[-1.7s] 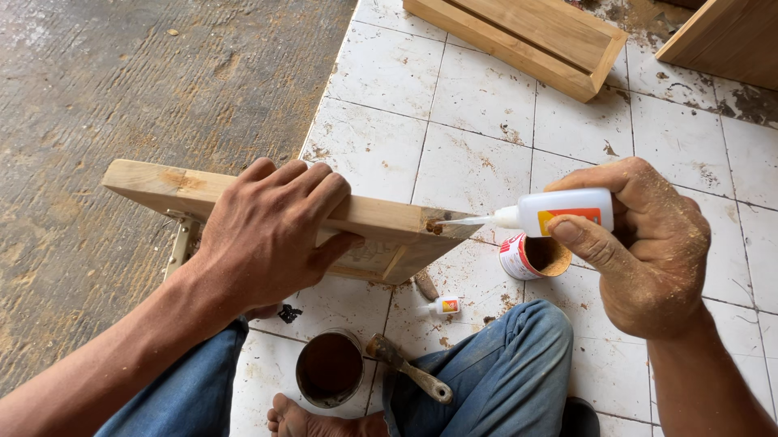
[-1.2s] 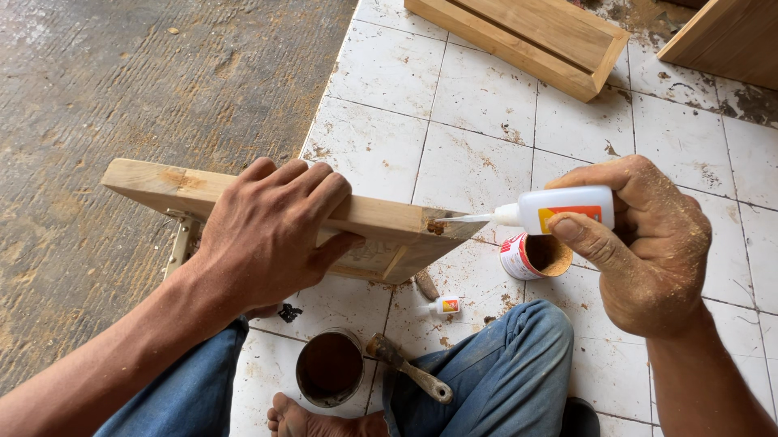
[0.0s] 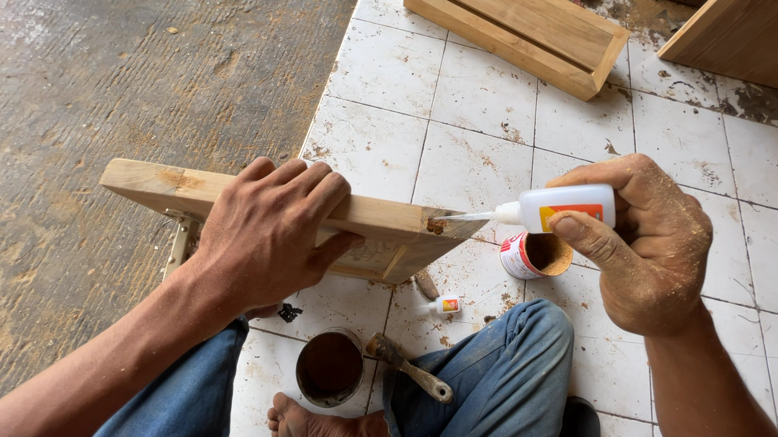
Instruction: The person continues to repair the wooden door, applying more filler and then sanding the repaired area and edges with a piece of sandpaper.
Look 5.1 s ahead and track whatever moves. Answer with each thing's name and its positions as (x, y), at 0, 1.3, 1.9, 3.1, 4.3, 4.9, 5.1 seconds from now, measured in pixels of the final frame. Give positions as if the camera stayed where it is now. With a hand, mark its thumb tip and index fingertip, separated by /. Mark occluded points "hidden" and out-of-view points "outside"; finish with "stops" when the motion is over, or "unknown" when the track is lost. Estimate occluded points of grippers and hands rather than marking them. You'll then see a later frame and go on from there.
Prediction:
wooden cabinet door with hinges: (319, 228) (318, 228) (318, 227) (323, 214) (334, 175) (338, 163) (339, 167)
white glue bottle with nozzle: (554, 210) (564, 210) (561, 208) (520, 222) (475, 258) (476, 250) (475, 249)
left hand: (355, 236)/(324, 211) (354, 236)/(325, 210) (355, 236)/(324, 211) (368, 226)/(328, 209) (372, 107)/(348, 87) (344, 63)/(349, 64) (355, 69)/(354, 67)
right hand: (558, 215)/(566, 192) (563, 216)/(571, 193) (563, 216)/(567, 192) (489, 247)/(492, 228) (463, 271)/(478, 248) (461, 272)/(472, 249) (461, 272)/(472, 249)

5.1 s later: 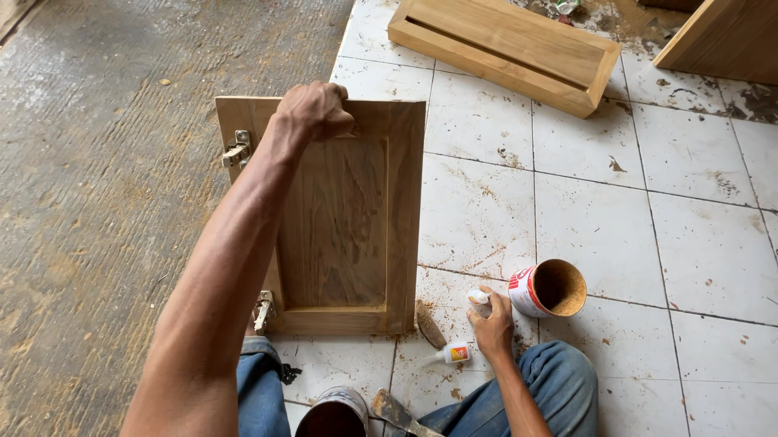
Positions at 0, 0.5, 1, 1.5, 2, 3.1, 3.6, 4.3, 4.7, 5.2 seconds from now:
wooden cabinet door with hinges: (331, 221) (330, 222) (323, 251) (307, 309) (308, 321) (299, 322) stops
metal putty knife: (405, 420) (405, 420) (412, 421) (440, 420) outside (550, 402) (505, 411) (514, 405) (484, 406) outside
left hand: (339, 121)/(338, 118) (332, 128)/(339, 115) (348, 173)/(317, 168) (344, 287)/(309, 266) (358, 319)/(317, 281) (357, 344)/(320, 304) (361, 343)/(323, 303) (356, 343)/(329, 295) (354, 345)/(323, 300) (357, 338)/(325, 297)
right hand: (469, 314)/(479, 288) (493, 331)/(508, 308) outside/(421, 416) outside/(450, 397) outside/(587, 402) outside/(545, 380) outside/(510, 378) (657, 433)/(523, 372) (628, 423)/(488, 379) (634, 422)/(528, 388)

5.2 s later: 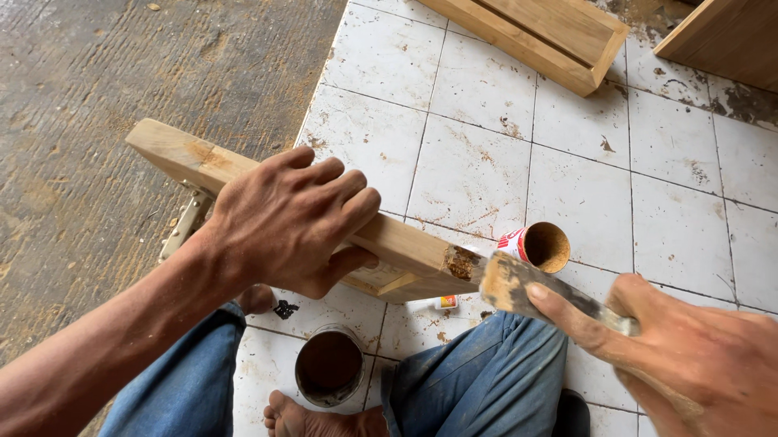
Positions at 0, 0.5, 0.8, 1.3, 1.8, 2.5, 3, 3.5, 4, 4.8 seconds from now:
metal putty knife: (553, 299) (507, 262) (543, 284) (525, 296) (542, 305) (535, 298) (522, 289) (523, 296) (528, 296) (547, 299)
left hand: (379, 252)/(354, 210) (374, 255)/(354, 213) (385, 225)/(338, 230) (363, 221)/(337, 232) (360, 222)/(335, 232) (363, 220)/(338, 232) (362, 217)/(336, 231) (370, 223)/(339, 233) (364, 218)/(336, 231) (362, 212)/(335, 226)
right hand: (624, 321)/(541, 288) (563, 309)/(487, 241) (577, 346)/(512, 270) (560, 407)/(490, 297) (622, 376)/(511, 304) (624, 343)/(507, 301) (589, 344)/(492, 280) (605, 334)/(494, 292) (572, 392)/(497, 289) (625, 363)/(505, 288)

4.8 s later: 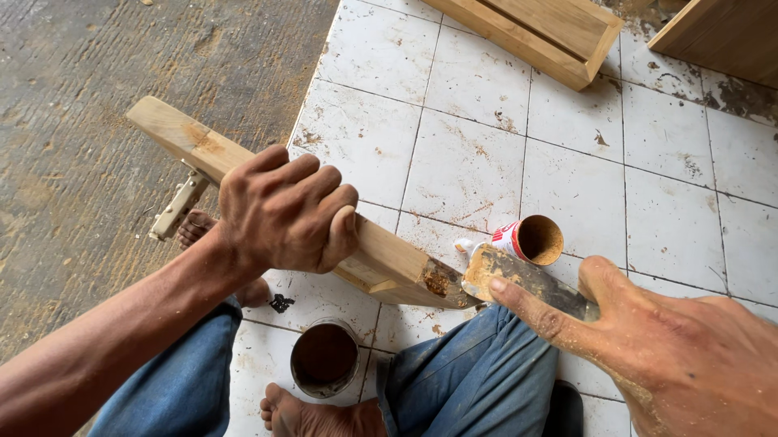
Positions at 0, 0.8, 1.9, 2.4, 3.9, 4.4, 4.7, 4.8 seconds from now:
wooden cabinet door with hinges: (314, 218) (314, 216) (317, 222) (314, 222) (318, 204) (303, 204) (309, 190) (313, 197)
metal putty knife: (535, 289) (524, 301) (515, 297) (525, 302) (535, 217) (496, 194) (482, 147) (472, 126)
left hand: (351, 203)/(325, 218) (354, 198)/(330, 215) (357, 196)/(333, 208) (364, 195)/(340, 209) (350, 137)/(321, 171) (351, 162)/(304, 146) (334, 151)/(306, 133) (334, 156)/(312, 152)
right hand: (611, 351)/(494, 279) (532, 433)/(489, 294) (529, 425)/(481, 292) (586, 377)/(493, 299) (536, 246)/(539, 175) (491, 175)/(483, 169) (471, 126)/(461, 135) (454, 102)/(448, 118)

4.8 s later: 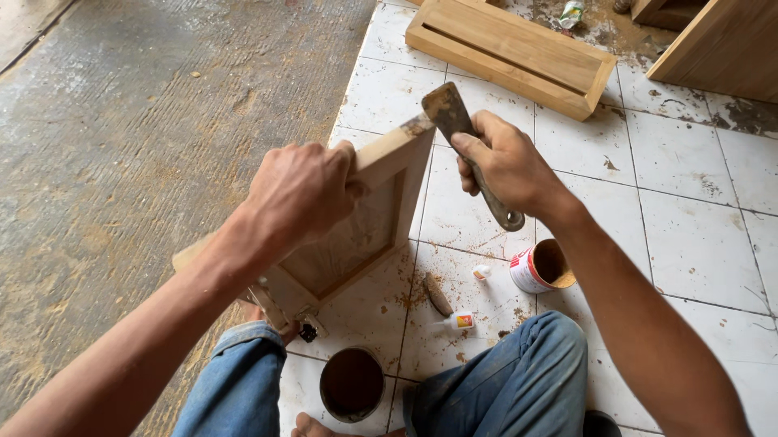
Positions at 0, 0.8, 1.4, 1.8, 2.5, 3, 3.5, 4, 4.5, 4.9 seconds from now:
metal putty knife: (473, 155) (492, 165) (499, 178) (500, 190) (498, 183) (495, 189) (493, 192) (507, 192) (500, 182) (502, 184)
left hand: (357, 188)/(338, 186) (382, 194)/(358, 196) (380, 198)/(359, 201) (385, 207)/(362, 207) (390, 204)/(359, 202) (385, 203)/(361, 206) (386, 206)/(360, 210) (395, 218)/(362, 217) (388, 206)/(357, 209) (398, 215)/(363, 214)
right hand: (456, 137)/(452, 150) (473, 134)/(471, 157) (480, 155)/(478, 178) (484, 164)/(477, 186) (474, 157)/(477, 175) (475, 168)/(478, 187) (470, 169)/(471, 185) (485, 160)/(478, 174) (480, 155)/(487, 173) (479, 158)/(490, 178)

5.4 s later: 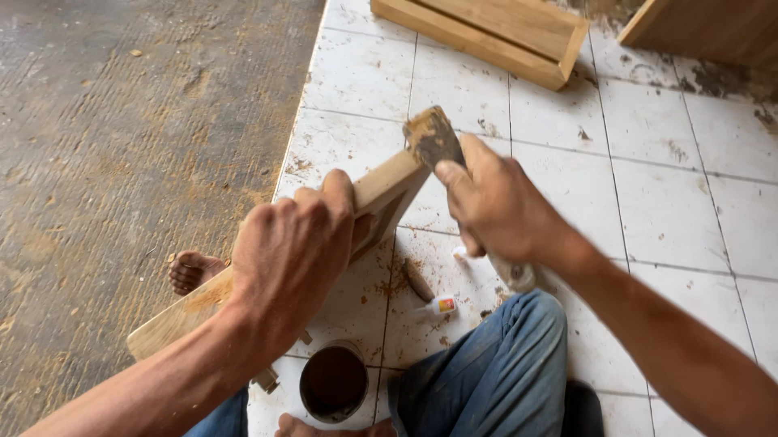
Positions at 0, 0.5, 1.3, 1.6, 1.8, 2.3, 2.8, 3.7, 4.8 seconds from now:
wooden cabinet door with hinges: (299, 245) (299, 245) (299, 246) (302, 249) (304, 247) (313, 234) (332, 225) (332, 215) (322, 231)
metal putty knife: (468, 194) (483, 185) (472, 198) (475, 195) (495, 181) (435, 318) (436, 320) (424, 335) (406, 349)
left hand: (362, 215)/(327, 216) (355, 213)/(328, 223) (368, 216)/(328, 226) (363, 214)/(327, 226) (368, 221)/(326, 222) (363, 212)/(414, 152) (376, 197)/(370, 193) (373, 243)/(446, 215) (320, 183)/(296, 225)
right hand: (442, 163)/(450, 186) (460, 161)/(459, 179) (450, 178)/(453, 198) (451, 166)/(436, 170) (481, 156)/(475, 164) (422, 316)/(420, 305) (418, 301)/(426, 323) (405, 316)/(416, 326) (441, 296)/(441, 289)

